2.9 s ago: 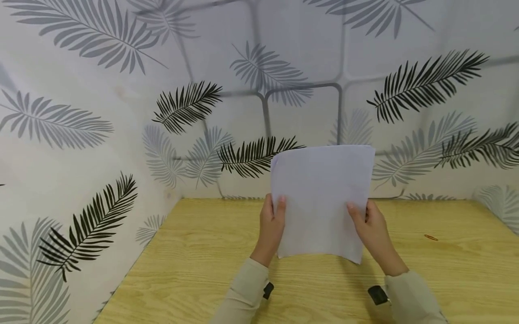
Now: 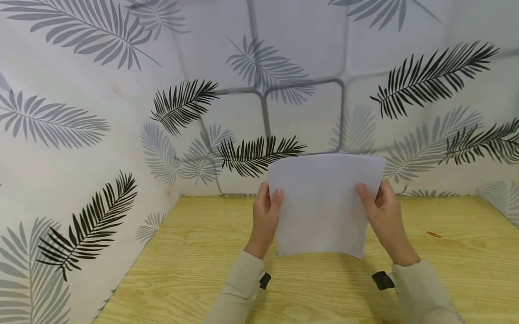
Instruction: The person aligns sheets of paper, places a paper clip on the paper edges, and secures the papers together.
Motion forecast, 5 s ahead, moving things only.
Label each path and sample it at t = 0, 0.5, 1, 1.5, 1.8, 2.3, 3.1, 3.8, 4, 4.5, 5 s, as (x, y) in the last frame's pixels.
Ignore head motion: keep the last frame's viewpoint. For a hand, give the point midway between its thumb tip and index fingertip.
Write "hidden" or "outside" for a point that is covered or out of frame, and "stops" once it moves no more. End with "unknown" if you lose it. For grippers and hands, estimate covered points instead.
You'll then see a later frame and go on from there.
stack of white paper sheets: (323, 204) (322, 207) (323, 207) (322, 207) (322, 207) (323, 205) (327, 211) (332, 240) (333, 244) (333, 249) (334, 251)
left hand: (280, 185) (278, 169) (278, 169) (276, 179) (278, 182) (281, 187) (279, 183) (288, 191) (288, 195) (285, 197) (286, 201)
right hand: (353, 181) (365, 165) (364, 166) (356, 178) (353, 184) (349, 191) (352, 190) (355, 207) (354, 211) (355, 215) (356, 218)

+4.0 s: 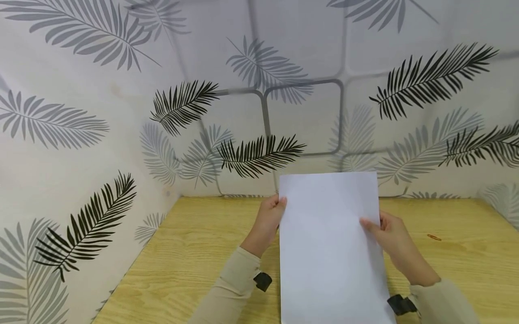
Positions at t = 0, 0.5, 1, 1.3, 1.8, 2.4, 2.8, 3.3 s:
right hand: (354, 212) (355, 215) (355, 219) (356, 220) (360, 223) (373, 225) (392, 220) (412, 218)

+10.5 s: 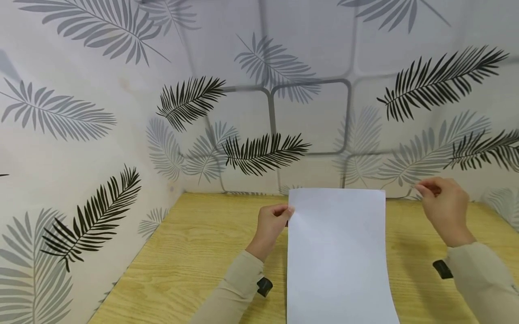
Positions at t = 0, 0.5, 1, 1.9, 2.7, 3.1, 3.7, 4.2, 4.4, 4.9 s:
stack of white paper sheets: (338, 257) (340, 257) (342, 259) (345, 259) (347, 260) (346, 262) (345, 263) (344, 266) (344, 266) (340, 267)
red paper clip: (414, 184) (402, 178) (380, 179) (347, 182) (325, 189) (317, 192) (315, 195) (316, 197) stops
left hand: (293, 205) (294, 206) (298, 207) (299, 206) (302, 207) stops
right hand: (407, 184) (394, 177) (376, 178) (344, 181) (324, 186) (317, 187) (315, 190) (315, 192) (315, 192) (317, 196)

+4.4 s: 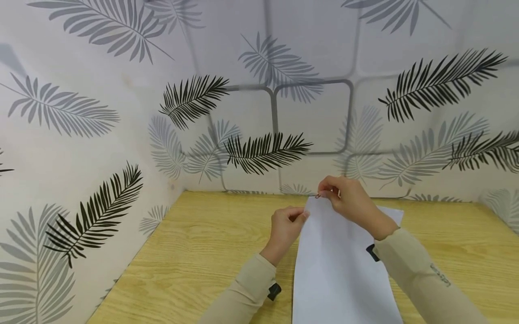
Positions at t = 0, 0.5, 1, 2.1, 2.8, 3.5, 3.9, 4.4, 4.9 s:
red paper clip: (318, 196) (318, 199) (317, 199) (312, 193) (312, 194) (312, 196) (311, 197) (310, 199) (307, 199)
right hand: (317, 191) (318, 194) (317, 196) (309, 191) (309, 193) (310, 195) (309, 195) (308, 196) (312, 194)

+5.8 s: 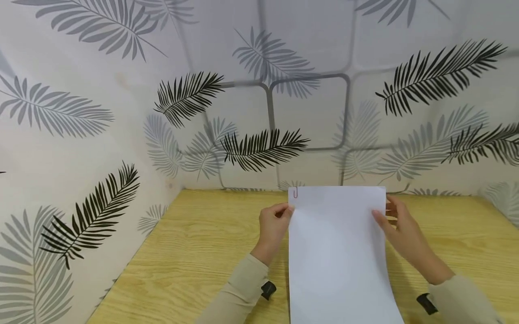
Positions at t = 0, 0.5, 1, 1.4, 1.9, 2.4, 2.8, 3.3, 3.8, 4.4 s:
stack of white paper sheets: (338, 255) (338, 252) (337, 250) (337, 248) (334, 240) (335, 235) (333, 235) (328, 231) stops
red paper clip: (295, 192) (293, 190) (292, 187) (292, 185) (292, 175) (295, 170) (291, 169) (286, 169) (287, 173) (285, 175)
left hand: (293, 202) (290, 202) (289, 199) (288, 199) (288, 202) (292, 219) (290, 220) (285, 215) (281, 208) (284, 211)
right hand: (371, 200) (361, 229) (360, 231) (359, 229) (357, 221) (359, 216) (357, 216) (358, 213) (359, 210) (354, 215)

